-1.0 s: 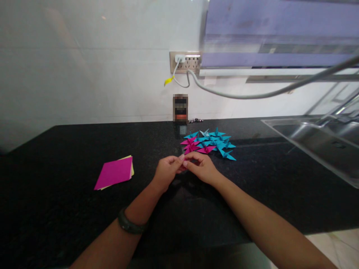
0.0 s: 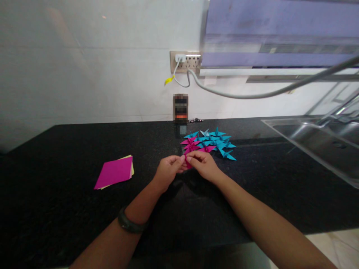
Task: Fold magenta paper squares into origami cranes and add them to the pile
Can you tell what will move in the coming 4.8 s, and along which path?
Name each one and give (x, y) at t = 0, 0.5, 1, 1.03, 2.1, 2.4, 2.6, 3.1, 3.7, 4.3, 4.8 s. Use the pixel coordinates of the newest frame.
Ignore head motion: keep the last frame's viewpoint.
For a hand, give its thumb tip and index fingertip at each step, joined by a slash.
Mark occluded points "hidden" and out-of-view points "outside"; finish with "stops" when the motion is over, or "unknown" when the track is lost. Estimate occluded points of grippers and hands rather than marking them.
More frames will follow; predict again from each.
partly folded magenta origami paper: (187, 161) (187, 161) (188, 161) (186, 161) (186, 154) (184, 153) (184, 153) (183, 153) (186, 156) (188, 159) (191, 157)
left hand: (186, 157)/(187, 163) (186, 159)/(188, 163) (185, 159)/(181, 157) (186, 160)/(180, 156) (181, 157)/(185, 155) (180, 155)/(184, 155) (180, 155)/(184, 155) (179, 155)/(183, 155) (181, 155)/(185, 157) (184, 158)/(186, 158) (194, 158)/(194, 156)
right hand: (187, 159)/(185, 162) (187, 158)/(185, 162) (190, 155)/(191, 161) (190, 155)/(191, 161) (192, 154)/(186, 149) (190, 156)/(186, 147) (189, 157)/(186, 148) (190, 156)/(185, 151) (189, 156)/(190, 158) (190, 159)/(192, 160) (194, 155)/(193, 155)

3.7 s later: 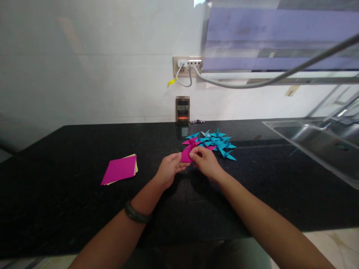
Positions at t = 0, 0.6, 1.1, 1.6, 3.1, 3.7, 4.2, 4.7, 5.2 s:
left hand: (182, 153)/(186, 156) (185, 156)/(187, 157) (194, 156)/(195, 155) (190, 160)/(193, 154) (191, 162)/(191, 156) (190, 161)/(192, 156) (189, 161)/(193, 156) (187, 161)/(191, 153) (184, 160)/(187, 151)
right hand: (189, 154)/(191, 156) (190, 157)/(193, 158) (194, 154)/(193, 154) (191, 156)/(193, 156) (191, 157)/(191, 159) (190, 157)/(192, 160) (190, 158)/(191, 161) (191, 156)/(194, 161) (190, 158)/(192, 164)

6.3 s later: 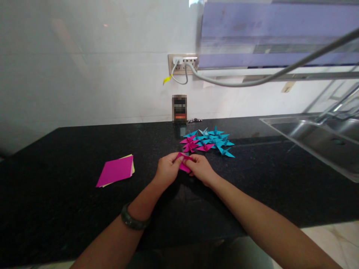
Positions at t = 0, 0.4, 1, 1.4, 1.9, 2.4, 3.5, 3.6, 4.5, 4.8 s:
left hand: (182, 157)/(185, 156) (181, 158)/(184, 157) (179, 158)/(178, 151) (185, 162)/(184, 155) (186, 161)/(186, 156) (184, 153)/(187, 159) (183, 157)/(185, 155) stops
right hand: (184, 162)/(187, 166) (187, 160)/(187, 166) (188, 161)/(187, 164) (187, 159)/(185, 160) (188, 158)/(185, 157) (188, 157)/(185, 158) (191, 151)/(188, 155) (186, 155)/(188, 158) (183, 161)/(186, 159) (184, 158)/(187, 159)

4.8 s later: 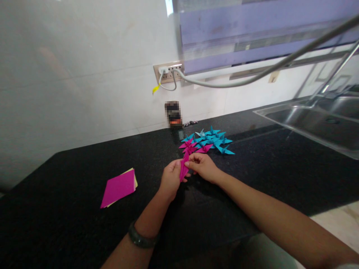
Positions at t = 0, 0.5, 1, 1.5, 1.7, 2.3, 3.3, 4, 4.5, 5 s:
partly folded magenta origami paper: (184, 168) (184, 166) (185, 166) (184, 167) (184, 162) (187, 163) (188, 163) (188, 160) (181, 160) (185, 162)
left hand: (181, 160)/(185, 161) (188, 162)/(185, 161) (185, 161)/(185, 162) (186, 164)/(184, 158) (189, 164)/(183, 158) (189, 162)/(187, 165) (190, 166)/(190, 171) (189, 165)/(189, 166) (182, 158)/(185, 161) (190, 167)/(190, 163)
right hand: (185, 164)/(188, 164) (186, 165)/(191, 167) (186, 166)/(189, 168) (186, 161)/(188, 164) (190, 156)/(191, 159) (187, 162)/(192, 165) (190, 154)/(193, 164) (190, 157)/(190, 159) (189, 168)/(182, 170) (188, 162)/(187, 154)

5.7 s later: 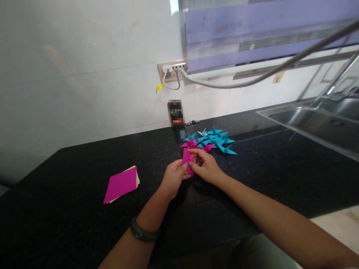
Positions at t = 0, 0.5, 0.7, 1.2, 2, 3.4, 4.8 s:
partly folded magenta origami paper: (187, 161) (186, 161) (186, 161) (187, 162) (185, 165) (182, 166) (186, 171)
left hand: (191, 163)/(192, 162) (186, 159)/(186, 160) (188, 159)/(188, 164) (190, 162)/(187, 162) (184, 159)/(186, 158) (182, 158)/(184, 160) (183, 159)/(183, 161)
right hand: (191, 163)/(187, 151) (193, 158)/(186, 152) (190, 159)/(187, 152) (191, 158)/(189, 156) (189, 164)/(183, 162) (187, 169)/(185, 168) (185, 168)/(190, 174)

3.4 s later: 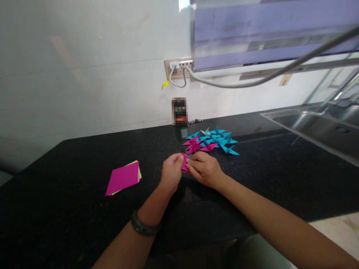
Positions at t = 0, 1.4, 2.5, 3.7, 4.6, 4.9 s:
partly folded magenta origami paper: (185, 163) (188, 168) (192, 163) (193, 167) (191, 154) (191, 153)
left hand: (185, 155)/(187, 157) (185, 156)/(186, 159) (192, 159)/(190, 157) (192, 159)/(190, 162) (186, 154)/(186, 158) (186, 154)/(185, 158)
right hand: (189, 166)/(187, 165) (187, 165)/(192, 171) (193, 159)/(194, 164) (194, 164)/(196, 169) (191, 162)/(189, 163) (193, 159)/(192, 163)

